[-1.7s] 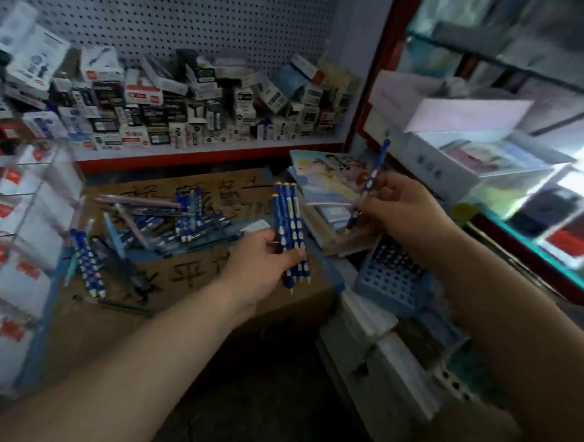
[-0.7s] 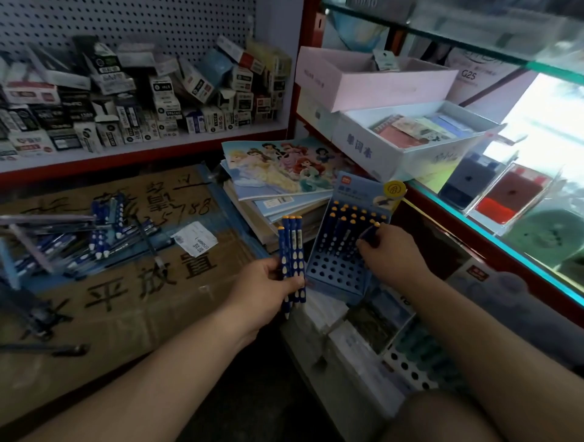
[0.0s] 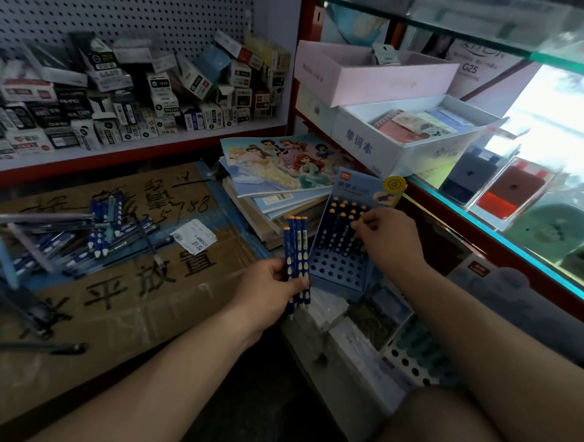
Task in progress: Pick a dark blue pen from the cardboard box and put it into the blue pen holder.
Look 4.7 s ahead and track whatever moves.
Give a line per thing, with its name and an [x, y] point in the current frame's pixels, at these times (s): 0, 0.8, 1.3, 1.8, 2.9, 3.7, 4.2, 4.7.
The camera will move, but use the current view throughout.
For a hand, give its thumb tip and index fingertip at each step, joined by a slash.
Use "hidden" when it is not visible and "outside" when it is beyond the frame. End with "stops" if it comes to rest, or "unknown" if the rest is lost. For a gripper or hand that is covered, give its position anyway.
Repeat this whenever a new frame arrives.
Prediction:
bunch of dark blue pens: [297, 260] [303, 264] [300, 266] [300, 266] [299, 278] [307, 274] hidden hidden
dark blue pen: hidden [349, 238] [375, 237] [367, 239] hidden hidden hidden hidden
dark blue pen: hidden hidden hidden hidden [385, 235] [357, 239] hidden hidden
left hand: [310, 280]/[310, 267] [313, 287]/[316, 281] [309, 289]/[312, 282] [310, 287]/[313, 280] [312, 298]/[315, 284] [321, 299]/[319, 282] [299, 286]/[296, 267] [300, 285]/[295, 268]
right hand: [352, 220]/[357, 223] [358, 218]/[356, 220] [381, 218]/[377, 222] [363, 229]/[369, 242] [395, 212]/[393, 210] [352, 222]/[357, 228] [343, 212]/[342, 220] [331, 215]/[337, 227]

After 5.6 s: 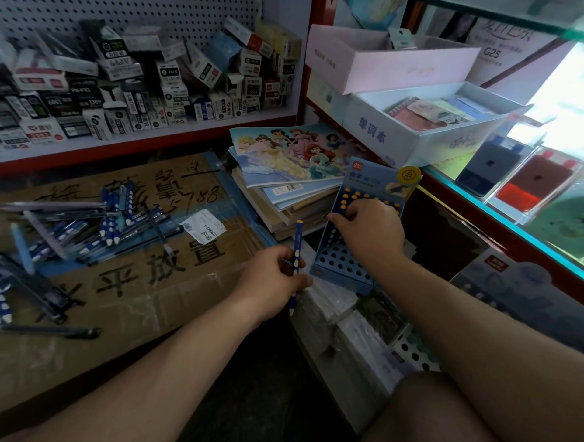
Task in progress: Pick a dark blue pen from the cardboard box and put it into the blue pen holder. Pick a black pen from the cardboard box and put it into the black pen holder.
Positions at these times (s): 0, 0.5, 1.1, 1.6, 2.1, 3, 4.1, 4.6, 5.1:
dark blue pen: [296, 264] [308, 260] [358, 222] [350, 227] [346, 226] [339, 236] hidden hidden hidden
black pen: [160, 232] [160, 232] [160, 232] [160, 232] [160, 232] [160, 232] [160, 232] [139, 227] outside
left hand: [312, 278]/[304, 265] [321, 274]/[313, 257] [317, 263]/[316, 240] [325, 259]/[321, 243] [329, 264]/[325, 243] [326, 264]/[324, 241] [43, 347]/[19, 293] [27, 329]/[25, 286] outside/[21, 331]
right hand: [330, 208]/[348, 221] [310, 234]/[314, 240] [360, 212]/[362, 212] [349, 214]/[350, 219] [349, 212]/[353, 220] [337, 234]/[346, 240] [122, 274]/[129, 253] [129, 240]/[138, 231] [52, 338]/[66, 323]

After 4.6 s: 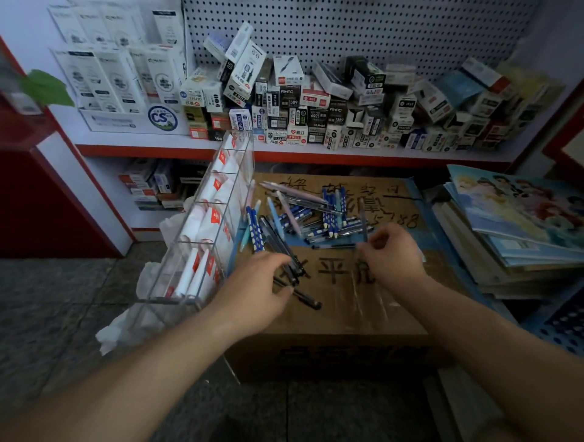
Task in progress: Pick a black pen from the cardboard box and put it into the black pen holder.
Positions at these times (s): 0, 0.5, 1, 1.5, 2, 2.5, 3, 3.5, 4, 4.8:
black pen: [364, 232] [274, 287] [277, 251] [290, 280] hidden hidden hidden hidden hidden hidden
black pen: [299, 294] [294, 291] [306, 282] [300, 305] hidden hidden hidden hidden hidden hidden
bunch of black pens: hidden hidden hidden hidden [261, 295] [267, 278] [266, 272] [270, 284] [265, 279] [256, 269]
black pen: hidden hidden hidden [287, 253] [283, 254] [305, 240] [326, 268] hidden hidden hidden
black pen: hidden hidden hidden hidden hidden [288, 261] [288, 261] [294, 265] [292, 255] [265, 269]
left hand: [295, 284]/[296, 251] [281, 283]/[290, 283] [276, 282]/[288, 277] [293, 316]/[305, 312] [267, 317]/[277, 307] [273, 298]/[283, 288] [271, 290]/[282, 281] [275, 313]/[284, 296] [273, 302]/[280, 290] [283, 298]/[284, 287]
right hand: [358, 242]/[367, 237] [303, 297]/[312, 290] [330, 283]/[331, 282] [310, 259]/[306, 265] [293, 266]/[302, 263] [326, 242]/[329, 248] [350, 211]/[342, 216] [297, 251]/[297, 249] [309, 266]/[315, 278] [279, 310]/[288, 301]

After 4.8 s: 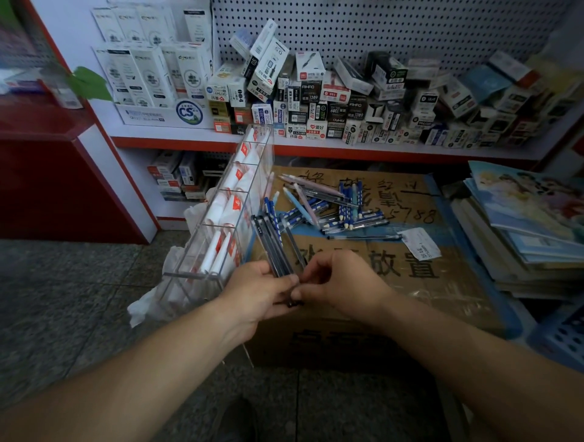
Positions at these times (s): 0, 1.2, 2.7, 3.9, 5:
bunch of black pens: [274, 253] [307, 258] hidden outside outside
black pen: [295, 246] [365, 235] hidden hidden hidden
left hand: [298, 281]/[300, 272] [319, 288]/[320, 273] unknown
right hand: [294, 292]/[303, 284] [388, 204]/[385, 210] unknown

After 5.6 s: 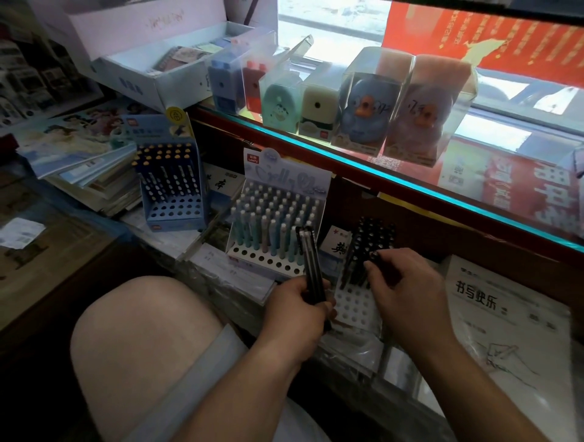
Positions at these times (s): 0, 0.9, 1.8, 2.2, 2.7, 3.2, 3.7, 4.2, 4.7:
bunch of black pens: [313, 271] [346, 279] [320, 267] [334, 267] hidden hidden hidden hidden hidden
black pen: hidden [363, 274] [375, 270] [370, 276] hidden hidden hidden hidden hidden
black pen: hidden hidden hidden hidden [397, 260] [388, 268] [379, 276] hidden hidden
black pen: hidden hidden hidden hidden [339, 262] [338, 262] [341, 262] [371, 273] [366, 272]
left hand: [328, 303]/[331, 284] [354, 319]/[359, 295] [335, 297]/[327, 281] [340, 302]/[343, 285] [341, 298]/[349, 280] [339, 294]/[335, 278] [341, 294]/[341, 280] [350, 301]/[347, 281] [347, 313]/[333, 297]
right hand: [368, 266]/[369, 258] [369, 254]/[366, 251] [376, 270]/[378, 259] [375, 264]/[381, 267] [409, 235]/[407, 237] [387, 260]/[390, 253] [370, 276]/[389, 262] [384, 246]/[375, 245] [369, 261]/[368, 242]

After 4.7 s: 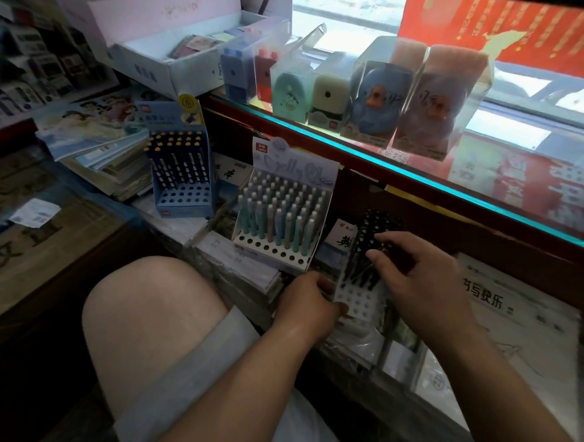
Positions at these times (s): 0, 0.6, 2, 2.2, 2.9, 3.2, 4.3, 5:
black pen: [370, 262] [362, 264] [353, 262] hidden hidden hidden hidden hidden
left hand: [348, 303]/[335, 288] [348, 303]/[333, 288] [345, 294]/[334, 274] [322, 250]/[315, 234] outside outside outside outside
right hand: [372, 252]/[373, 233] [363, 260]/[367, 244] [361, 267]/[361, 243] [354, 256]/[353, 228] outside outside outside outside

